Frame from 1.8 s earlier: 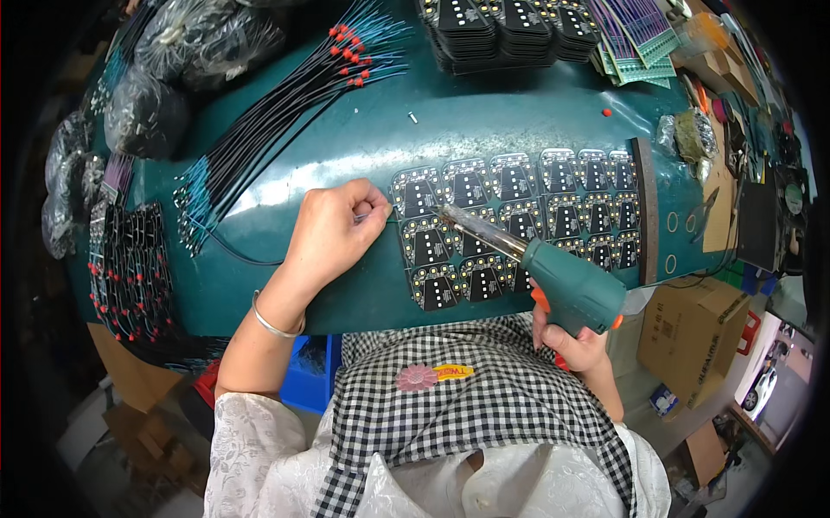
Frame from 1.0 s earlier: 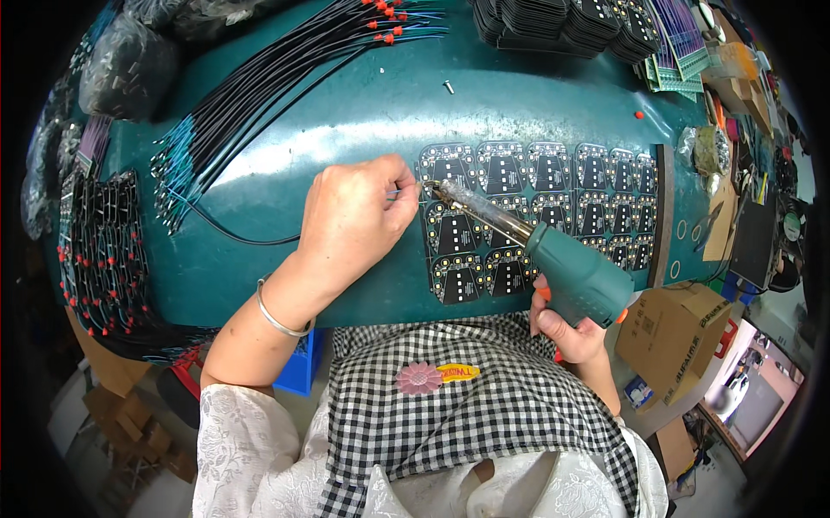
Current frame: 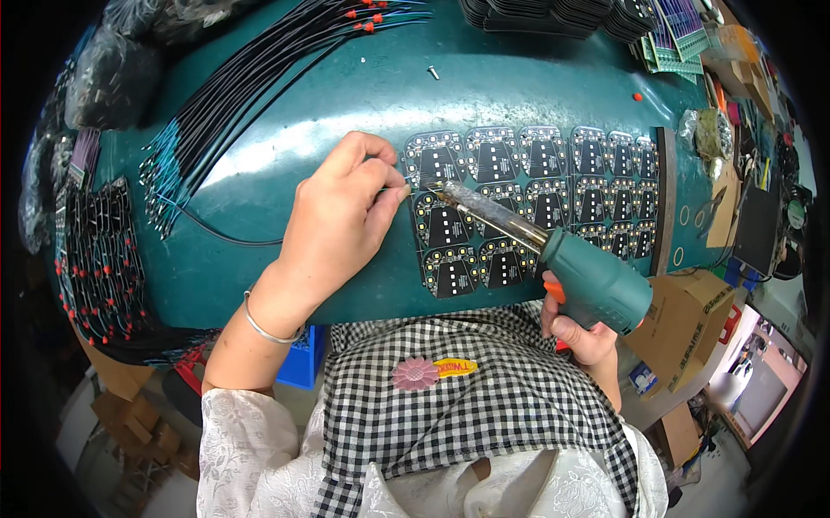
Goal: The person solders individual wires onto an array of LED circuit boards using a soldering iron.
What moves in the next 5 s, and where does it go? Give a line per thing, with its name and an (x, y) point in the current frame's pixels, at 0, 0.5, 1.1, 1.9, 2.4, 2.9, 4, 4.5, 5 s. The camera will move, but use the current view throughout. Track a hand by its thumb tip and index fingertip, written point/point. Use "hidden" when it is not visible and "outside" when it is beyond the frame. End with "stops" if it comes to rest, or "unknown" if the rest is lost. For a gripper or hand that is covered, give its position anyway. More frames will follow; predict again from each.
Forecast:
green soldering gun: (584, 269) (570, 264) (563, 267) (631, 252) (634, 264) (589, 317) (562, 294) (575, 294) (598, 297)
black cable with red plug: (276, 242) (287, 241) (289, 240) (300, 251) stops
black cable with red plug: hidden hidden hidden hidden (233, 140) (275, 245) stops
left hand: (397, 191)/(395, 186) (399, 190)/(394, 186) (401, 192)/(396, 187) (383, 80)/(375, 71) (382, 40)/(378, 25) (394, 263)/(402, 253) (392, 249)/(405, 237) (385, 250)/(405, 234) (385, 249)/(409, 234)
right hand: (545, 322)/(551, 288) (537, 314)/(541, 293) (533, 316)/(538, 283) (598, 303)/(604, 245) (592, 316)/(602, 260) (559, 358)/(564, 347) (530, 338)/(534, 327) (539, 342)/(541, 325) (556, 351)/(562, 295)

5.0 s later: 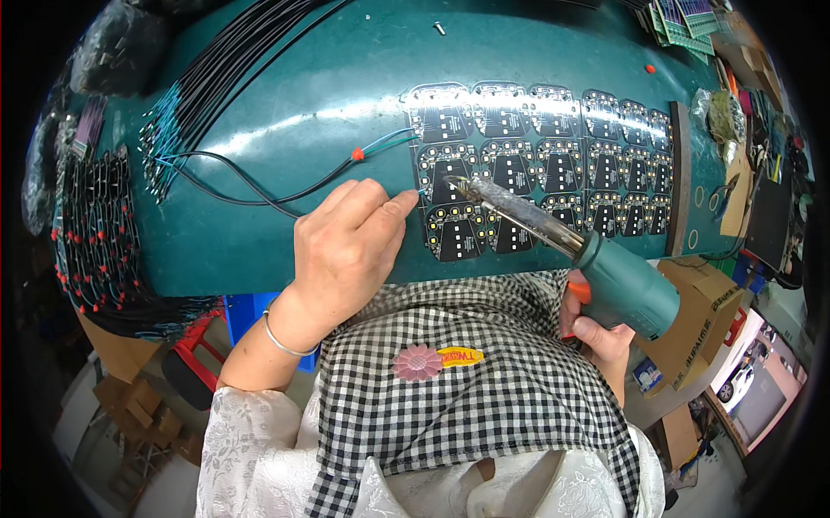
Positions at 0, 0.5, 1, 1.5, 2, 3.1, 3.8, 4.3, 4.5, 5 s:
green soldering gun: (615, 272) (597, 280) (584, 277) (608, 276) (581, 277) (652, 259) (643, 259) (636, 269) (636, 274) (594, 306)
black cable with red plug: (274, 202) (276, 202) (277, 205) (277, 203) (278, 205) (294, 243) stops
black cable with red plug: hidden hidden hidden hidden hidden hidden (217, 132) (224, 167) (216, 203) (288, 240)
black cable with red plug: hidden hidden hidden hidden hidden hidden (249, 60) (263, 78) (286, 75) (286, 75)
left hand: (388, 212)/(412, 193) (399, 215)/(411, 198) (403, 214)/(411, 206) (400, 218)/(416, 203) (398, 218)/(414, 203) (362, 22)/(342, 10) (373, 28)/(355, 23) (357, 100)/(374, 74) (374, 148)/(400, 116) (406, 257)/(406, 249)
right hand: (569, 330)/(576, 270) (557, 326)/(562, 318) (549, 322)/(554, 313) (567, 326)/(568, 281) (547, 324)/(550, 296) (610, 314)/(615, 248) (597, 314)/(610, 250) (591, 322)/(606, 258) (591, 329)/(609, 264) (564, 349)/(569, 337)

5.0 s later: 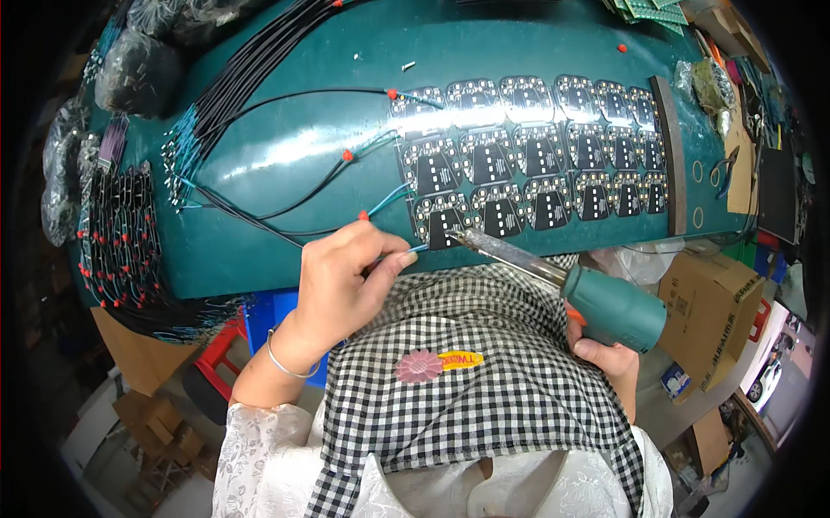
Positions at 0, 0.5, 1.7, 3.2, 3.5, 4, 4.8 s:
green soldering gun: (600, 298) (580, 296) (587, 301) (599, 290) (573, 299) (632, 278) (639, 236)
black cable with red plug: (293, 241) (299, 245) (296, 245) (294, 248) (293, 249) (293, 248) (344, 265)
left hand: (404, 256)/(402, 247) (410, 240)/(399, 246) (403, 239)/(393, 243) (403, 247)/(392, 249) (401, 246)/(392, 249) (401, 249)/(390, 248) (412, 114)/(408, 108)
right hand: (573, 345)/(578, 333) (553, 342)/(560, 329) (555, 348)/(558, 302) (579, 338)/(577, 291) (547, 346)/(549, 310) (595, 335)/(596, 268) (602, 297)/(613, 230)

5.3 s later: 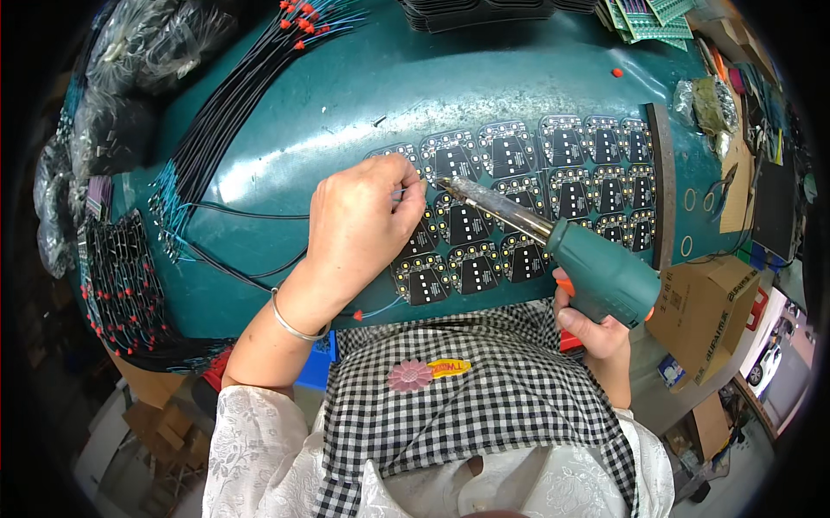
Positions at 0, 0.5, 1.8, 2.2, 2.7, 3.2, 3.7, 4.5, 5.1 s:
green soldering gun: (590, 260) (584, 254) (591, 257) (609, 256) (597, 255) (640, 246) (654, 245) (648, 273) (598, 294)
black cable with red plug: (296, 216) (300, 216) (315, 211) (317, 210) (321, 207) (309, 209) stops
black cable with red plug: hidden hidden hidden hidden hidden hidden hidden (223, 139) (317, 238)
left hand: (417, 183)/(406, 184) (420, 184)/(408, 185) (430, 189)/(425, 186) (432, 187)/(428, 186) (435, 185)/(430, 182) (430, 185)/(426, 183) (355, 42)/(348, 36) (363, 88)/(358, 90) (433, 221)/(426, 222)
right hand: (558, 316)/(561, 265) (552, 306)/(558, 267) (562, 308)/(569, 268) (574, 309)/(582, 271) (565, 304)/(573, 262) (599, 304)/(609, 238) (614, 302)/(623, 239) (604, 324)/(619, 264) (569, 341)/(575, 303)

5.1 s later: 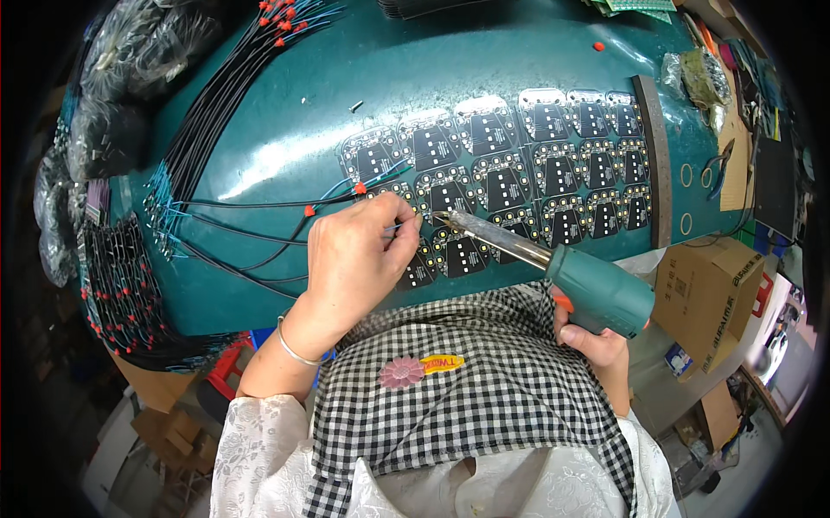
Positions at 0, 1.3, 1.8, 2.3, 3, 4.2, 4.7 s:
green soldering gun: (586, 281) (604, 278) (590, 281) (579, 282) (632, 258) (626, 268) (604, 308)
black cable with red plug: hidden hidden hidden hidden hidden (242, 111) (262, 236)
left hand: (409, 218)/(402, 219) (409, 235)/(403, 227) (415, 226)/(408, 222) (413, 226)/(409, 221) (403, 239)/(399, 225) (249, 103)/(254, 89) (415, 262)/(411, 261)
right hand: (560, 332)/(563, 293) (572, 334)/(573, 275) (562, 333)/(562, 288) (552, 328)/(556, 304) (592, 317)/(591, 252) (589, 322)/(593, 258) (576, 354)/(578, 317)

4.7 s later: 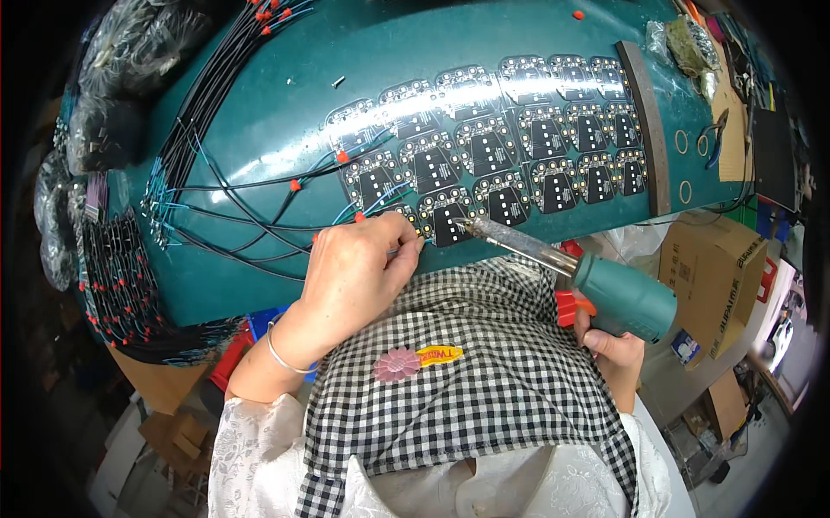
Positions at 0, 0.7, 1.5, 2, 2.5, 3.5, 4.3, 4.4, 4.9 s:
green soldering gun: (612, 289) (586, 289) (607, 289) (596, 293) (590, 294) (588, 287) (624, 264) (625, 256) (636, 224)
black cable with red plug: (257, 221) (258, 224) (258, 226) (259, 227) (260, 231) (258, 231) (256, 231) (254, 231) (264, 274)
left hand: (412, 244)/(408, 243) (420, 240)/(405, 251) (414, 247)/(414, 243) (414, 249)/(415, 245) (418, 249)/(417, 245) (412, 245)/(405, 243) (410, 243)/(402, 247) (408, 246)/(398, 246) (237, 173)/(220, 168)
right hand: (585, 338)/(585, 299) (563, 335)/(568, 313) (581, 339)/(582, 289) (571, 336)/(573, 315) (568, 335)/(571, 316) (564, 333)/(567, 310) (591, 324)/(585, 257) (590, 318)/(580, 249) (603, 292)/(595, 219)

